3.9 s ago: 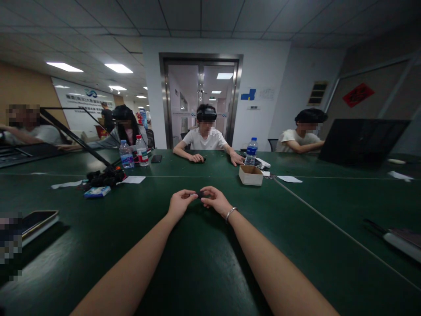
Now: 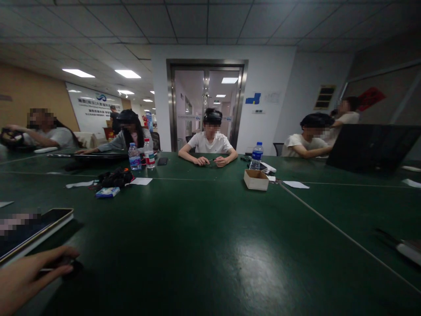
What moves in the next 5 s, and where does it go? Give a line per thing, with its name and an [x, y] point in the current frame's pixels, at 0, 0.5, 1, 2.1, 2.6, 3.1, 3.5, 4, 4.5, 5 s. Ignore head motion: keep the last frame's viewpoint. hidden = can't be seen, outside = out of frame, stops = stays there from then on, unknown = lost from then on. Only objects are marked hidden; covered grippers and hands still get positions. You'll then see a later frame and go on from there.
small black USB flash drive: hidden [150, 222] [193, 205] [203, 199] stops

